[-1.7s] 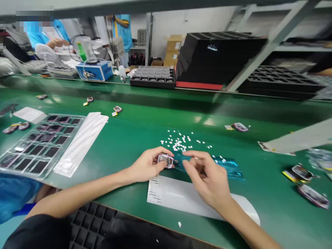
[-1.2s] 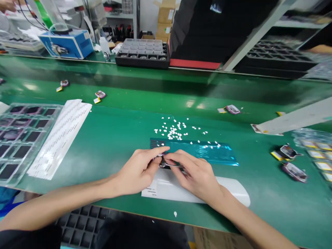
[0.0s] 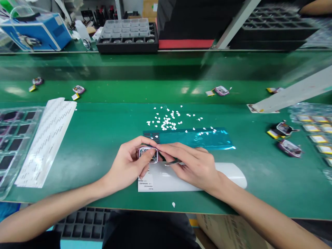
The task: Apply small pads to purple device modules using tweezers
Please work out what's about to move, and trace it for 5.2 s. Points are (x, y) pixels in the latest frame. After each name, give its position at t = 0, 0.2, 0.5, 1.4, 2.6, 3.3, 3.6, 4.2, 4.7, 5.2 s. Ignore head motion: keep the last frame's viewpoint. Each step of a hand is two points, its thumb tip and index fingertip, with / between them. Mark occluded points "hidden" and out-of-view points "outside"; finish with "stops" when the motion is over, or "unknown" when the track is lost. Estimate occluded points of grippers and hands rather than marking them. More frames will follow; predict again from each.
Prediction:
purple device module with battery: (148, 155) (148, 156) (150, 159) (151, 162) (149, 159) (137, 166) (139, 168) (138, 167) (149, 156) (154, 163)
metal tweezers: (172, 162) (173, 169) (175, 173) (177, 180) (164, 171) (200, 155) (171, 155) (165, 155) (189, 145) (185, 149)
left hand: (157, 149)/(157, 149) (157, 153)/(157, 154) (162, 154)/(157, 157) (163, 156)/(159, 158) (155, 157)/(153, 157) (156, 177)/(145, 173) (147, 178)/(136, 174) (150, 179)/(134, 172) (157, 165)/(158, 157) (163, 173)/(161, 165)
right hand: (173, 151)/(157, 148) (174, 153)/(158, 154) (173, 156)/(158, 152) (174, 158)/(159, 155) (170, 161)/(157, 149) (186, 148)/(173, 159) (162, 152)/(164, 172) (155, 154)/(155, 171) (175, 142)/(168, 156) (169, 149)/(163, 161)

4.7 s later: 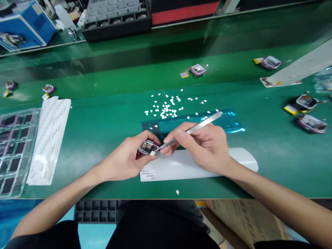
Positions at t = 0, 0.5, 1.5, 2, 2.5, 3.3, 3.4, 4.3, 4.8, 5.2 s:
purple device module with battery: (148, 147) (154, 154) (155, 153) (159, 152) (159, 154) (158, 145) (159, 146) (162, 151) (163, 147) (119, 110)
metal tweezers: (189, 131) (185, 136) (188, 135) (197, 135) (195, 137) (186, 121) (183, 122) (188, 130) (194, 142) (201, 156)
left hand: (158, 155)/(158, 147) (164, 163)/(162, 156) (162, 161)/(165, 156) (156, 154)/(170, 152) (158, 154)/(166, 160) (154, 146)/(163, 143) (152, 147)/(162, 144) (159, 150)/(161, 147) (161, 147)/(163, 143) (121, 109)/(127, 112)
right hand: (173, 130)/(166, 146) (167, 139)/(162, 152) (169, 136)/(168, 154) (175, 137)/(174, 158) (174, 142)/(171, 159) (172, 124)/(184, 140) (171, 123)/(181, 140) (175, 134)/(165, 137) unknown

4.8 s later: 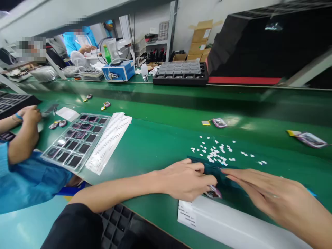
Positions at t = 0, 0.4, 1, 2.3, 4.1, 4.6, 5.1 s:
purple device module with battery: (214, 192) (182, 141) (215, 162) (214, 169) (152, 116) stops
purple device module with battery: (219, 123) (219, 123) (219, 123) (219, 123) (195, 119) (200, 167) (201, 182)
metal tweezers: (263, 204) (279, 223) outside (234, 242) hidden hidden (236, 201)
left hand: (208, 190)/(209, 188) (179, 141)/(184, 145) (203, 163)/(198, 166) (207, 173)/(193, 172) (197, 123)/(196, 121) (212, 181)/(209, 168) (209, 187)/(211, 180)

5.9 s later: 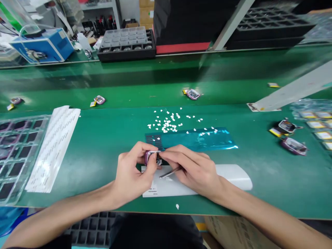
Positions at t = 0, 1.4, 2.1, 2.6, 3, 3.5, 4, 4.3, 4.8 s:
purple device module with battery: (152, 158) (157, 159) (156, 154) (156, 162) (159, 164) (144, 181) (144, 167) (145, 164) (147, 163)
metal tweezers: (171, 172) (183, 168) (174, 172) (173, 186) (187, 150) (194, 152) (175, 151) (173, 151) (179, 140)
white adhesive pad backing sheet: (196, 181) (196, 181) (196, 181) (196, 181) (196, 181) (197, 181) (195, 161) stops
left hand: (156, 155)/(157, 153) (167, 154)/(165, 154) (161, 153)/(157, 148) (159, 158)/(159, 158) (163, 165)/(164, 161) (148, 199)/(140, 184) (152, 178)/(153, 162) (152, 172)/(156, 163) (158, 174)/(154, 166)
right hand: (175, 156)/(160, 156) (184, 143)/(171, 140) (179, 153)/(164, 150) (170, 162)/(159, 152) (163, 158)/(165, 158) (182, 145)/(171, 157) (164, 152)/(167, 168) (157, 155)/(164, 167) (169, 136)/(168, 151)

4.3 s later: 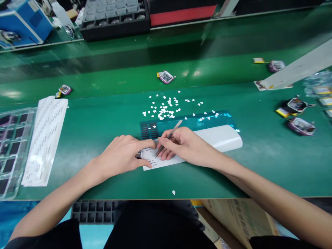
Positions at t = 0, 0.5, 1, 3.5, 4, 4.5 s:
purple device module with battery: (140, 154) (141, 153) (158, 145) (165, 147) (146, 126) (141, 128)
metal tweezers: (169, 138) (174, 126) (189, 125) (191, 128) (203, 169) (189, 180)
left hand: (148, 161)/(152, 152) (154, 163)/(150, 155) (162, 155)/(164, 138) (162, 147)/(168, 149) (145, 127)/(149, 127) (145, 130)/(135, 137)
right hand: (152, 144)/(159, 156) (163, 123)/(163, 139) (171, 125)/(167, 140) (172, 127)/(167, 128) (173, 142)/(159, 130) (163, 156)/(155, 150)

